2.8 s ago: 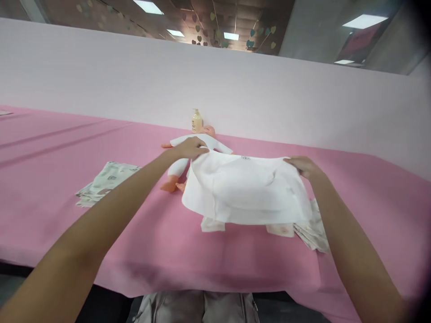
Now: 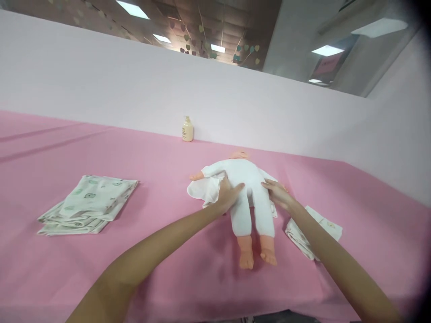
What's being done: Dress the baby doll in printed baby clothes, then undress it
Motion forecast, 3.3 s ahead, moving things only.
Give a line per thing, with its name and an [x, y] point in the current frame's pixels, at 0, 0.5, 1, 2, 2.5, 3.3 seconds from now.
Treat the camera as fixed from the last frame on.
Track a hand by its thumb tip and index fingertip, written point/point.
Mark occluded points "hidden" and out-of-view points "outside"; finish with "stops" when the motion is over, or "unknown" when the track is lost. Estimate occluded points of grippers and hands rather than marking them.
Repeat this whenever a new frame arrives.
white baby shirt: [213, 189] [213, 189] [217, 197] [209, 187] [209, 187] [209, 191]
baby doll with white body: [246, 182] [242, 177] [248, 178] [247, 177] [247, 178] [249, 173]
right hand: [260, 184]/[256, 182] [217, 174]/[210, 167] [224, 160]/[224, 154] [214, 167]/[214, 163] [216, 168]/[217, 162] [219, 165]/[214, 163]

